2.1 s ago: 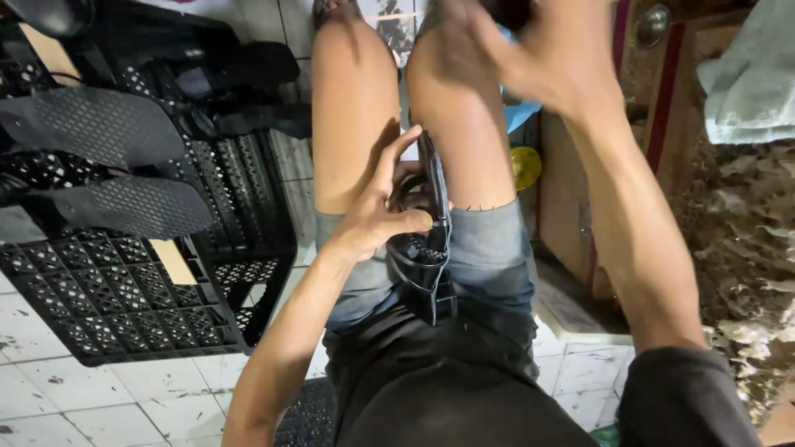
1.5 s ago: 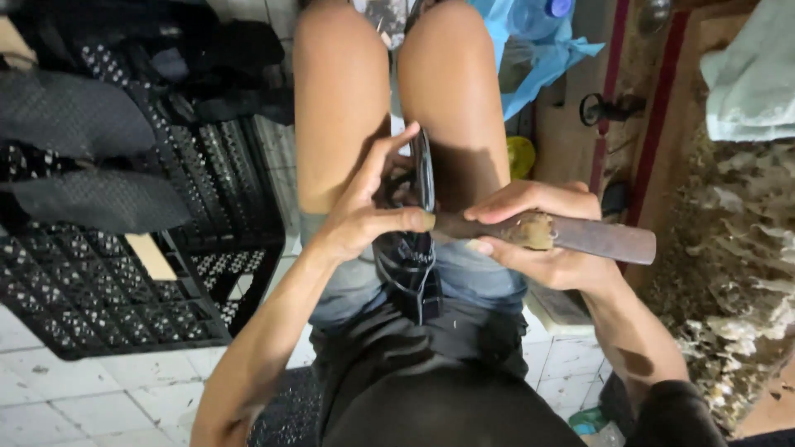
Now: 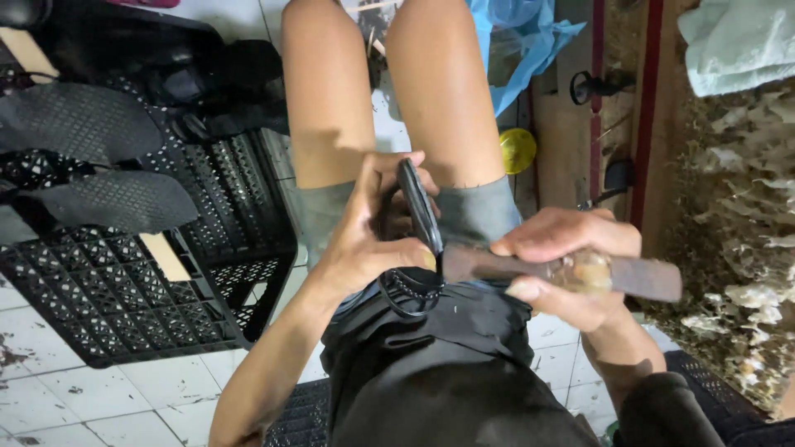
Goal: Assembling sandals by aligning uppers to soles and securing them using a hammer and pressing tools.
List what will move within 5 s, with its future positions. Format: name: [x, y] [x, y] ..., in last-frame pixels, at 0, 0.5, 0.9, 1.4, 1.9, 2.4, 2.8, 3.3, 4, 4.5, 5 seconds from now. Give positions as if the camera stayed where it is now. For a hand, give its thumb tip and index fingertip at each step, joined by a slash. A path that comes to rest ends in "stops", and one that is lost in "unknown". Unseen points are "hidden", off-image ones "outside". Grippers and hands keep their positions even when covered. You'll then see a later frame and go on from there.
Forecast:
black strappy heeled sandal: [416, 236] [414, 309] [415, 326] [434, 337] [412, 190] [406, 182] [399, 185] [398, 183] stops
flat rusty metal pressing tool: [562, 269] [589, 380] [587, 380] [598, 336] [509, 316] [524, 357] [517, 291] [517, 286] [528, 266] [511, 244] [499, 203]
left hand: [431, 261]/[412, 154] [431, 348]/[428, 260] [435, 357]/[437, 307] [451, 367]/[453, 328] [438, 283]/[344, 212] [441, 302]/[412, 234] [425, 280]/[414, 238] [429, 282]/[422, 230] [421, 262]/[415, 234] [432, 256]/[420, 236] [403, 206]/[423, 218]
right hand: [500, 287]/[513, 254] [516, 403]/[524, 357] [511, 406]/[514, 360] [541, 369]/[534, 331] [460, 295]/[486, 277] [484, 355]/[490, 335] [481, 291]/[482, 273] [478, 296]/[480, 271] [488, 281]/[489, 253] [469, 239]/[473, 221] [454, 211]/[458, 193]

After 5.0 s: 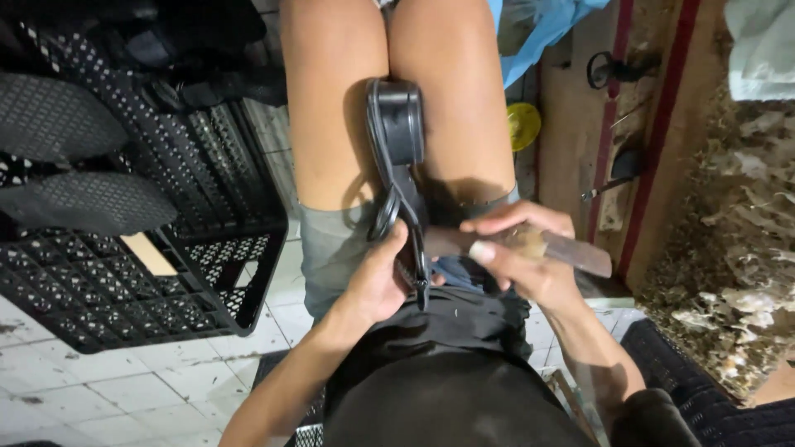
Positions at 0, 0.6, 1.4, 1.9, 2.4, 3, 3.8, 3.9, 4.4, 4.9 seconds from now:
black strappy heeled sandal: [400, 189] [399, 188] [424, 274] [424, 262] [424, 269] [422, 246] [424, 278] [451, 291] [447, 309] [433, 370]
flat rusty metal pressing tool: [518, 245] [500, 242] [532, 304] [520, 261] [523, 248] [515, 252] [689, 284] [782, 388] outside outside
left hand: [406, 222]/[427, 233] [408, 232]/[426, 238] [419, 281]/[402, 168] [413, 286]/[408, 158] [411, 249]/[407, 158] [412, 170]/[410, 143] [467, 298]/[451, 220] [482, 340]/[473, 259] [477, 346]/[451, 266] [453, 412]/[447, 323]
right hand: [468, 251]/[472, 229] [433, 271]/[449, 214] [482, 314]/[486, 287] [463, 278]/[467, 250] [461, 265]/[466, 240] [465, 249]/[471, 225] [568, 313]/[577, 275] [580, 397]/[590, 353] outside/[610, 434] outside/[595, 404]

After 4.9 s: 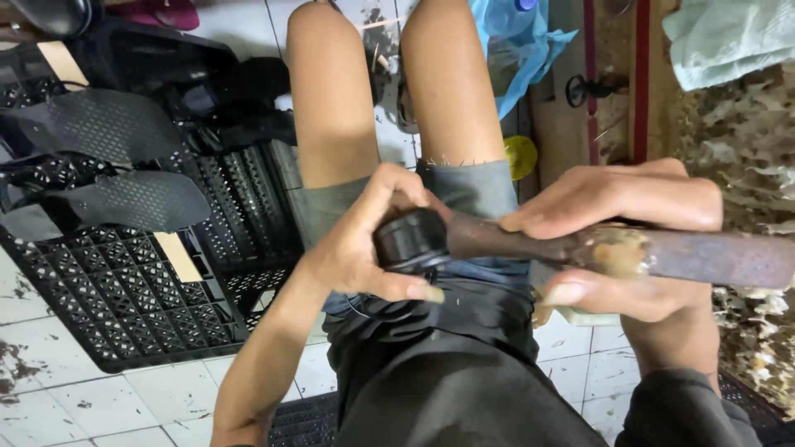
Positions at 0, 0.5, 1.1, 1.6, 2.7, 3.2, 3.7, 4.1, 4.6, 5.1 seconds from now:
black strappy heeled sandal: [410, 251] [411, 254] [423, 221] [414, 202] [403, 204] stops
flat rusty metal pressing tool: [617, 252] [636, 262] [539, 202] [510, 173] [487, 208] [480, 200] [491, 203] [491, 207] [497, 210] [488, 241]
left hand: [430, 293]/[419, 206] [408, 204]/[440, 215] [384, 105]/[425, 139] [400, 124]/[409, 108] [412, 199]/[399, 112] [410, 204]/[400, 113] [412, 206]/[401, 110] [410, 210]/[401, 108] [413, 222]/[396, 111] [413, 232]/[400, 134]
right hand: [532, 292]/[530, 228] [535, 279]/[538, 247] [470, 189]/[477, 176] [467, 178]/[462, 154] [458, 200]/[452, 186] [448, 196]/[441, 184] [458, 205]/[452, 196] [454, 209]/[450, 198] [463, 208]/[459, 198] [455, 236]/[450, 223]

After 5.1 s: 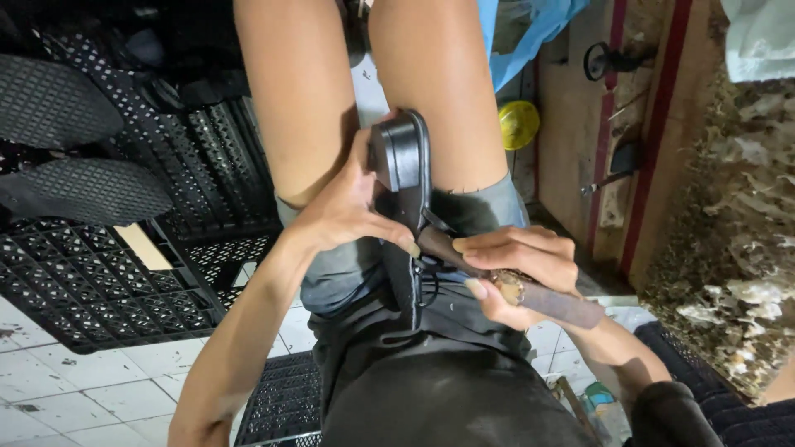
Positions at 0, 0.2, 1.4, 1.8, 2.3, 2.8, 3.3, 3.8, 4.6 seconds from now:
black strappy heeled sandal: [407, 221] [408, 220] [371, 199] [404, 232] [412, 231] [419, 233] [422, 227] [425, 220] [425, 217]
flat rusty metal pressing tool: [509, 283] [507, 269] [504, 268] [532, 270] [519, 232] [534, 250] [540, 253] [537, 252] [549, 207]
left hand: [418, 254]/[405, 131] [424, 252]/[409, 125] [191, 233]/[235, 93] [414, 235]/[365, 120] [426, 246]/[394, 123] [428, 264]/[391, 119] [435, 250]/[400, 118] [435, 250]/[395, 112] [434, 209]/[392, 114]
right hand: [470, 274]/[465, 256] [465, 262]/[461, 249] [437, 303]/[475, 234] [480, 270]/[488, 233] [475, 248]/[471, 233] [489, 250]/[485, 235] [480, 254]/[483, 242] [485, 255]/[484, 243] [511, 208]/[497, 195]

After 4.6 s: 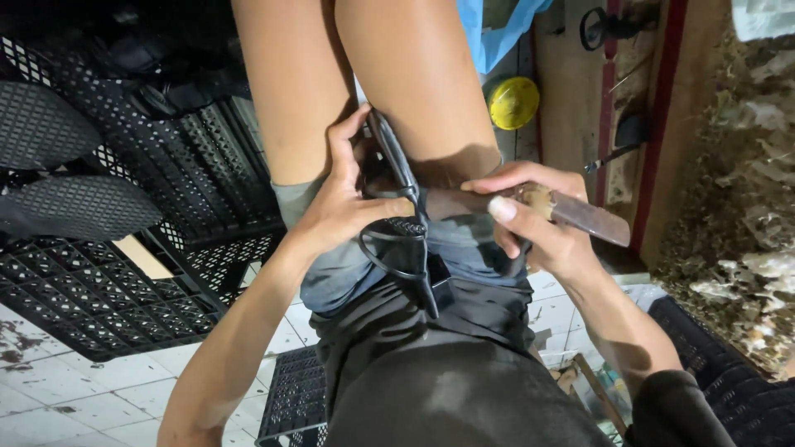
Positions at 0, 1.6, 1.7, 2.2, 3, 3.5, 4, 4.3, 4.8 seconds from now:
black strappy heeled sandal: [405, 217] [354, 239] [349, 236] [472, 375] [451, 209] [453, 175] [356, 169] [399, 177] [404, 209]
flat rusty metal pressing tool: [528, 202] hidden hidden hidden hidden hidden outside stops
left hand: [413, 209]/[364, 111] [333, 239]/[288, 76] [334, 272]/[290, 93] [443, 399]/[457, 334] [414, 206]/[386, 151] [392, 189]/[383, 132] [390, 195]/[371, 163] [365, 226]/[342, 211] [398, 240]/[375, 206]

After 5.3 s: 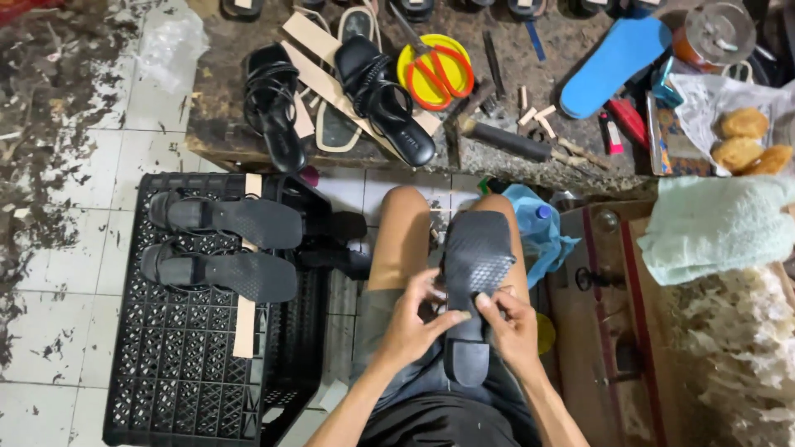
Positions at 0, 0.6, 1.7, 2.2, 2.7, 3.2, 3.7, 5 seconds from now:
black strappy heeled sandal: [472, 292] [468, 286] [423, 260] [421, 290] [441, 253] [426, 257] [446, 250] [509, 267]
black strappy heeled sandal: [381, 99] [381, 99] [381, 99] [381, 99] [381, 99] [381, 99] [381, 99] [359, 117]
left hand: [462, 319]/[446, 283] [453, 305]/[449, 308] [446, 295]/[451, 273] [399, 253]/[402, 245] [426, 278]/[424, 263] [433, 276]/[417, 277] [383, 160]/[366, 155] [377, 167]/[350, 145]
right hand: [478, 299]/[504, 327] [466, 302]/[482, 318] [451, 326]/[465, 301] [460, 317]/[449, 322] [462, 296]/[459, 303] [460, 284]/[467, 306] [466, 263]/[475, 266] [520, 324]/[600, 293]

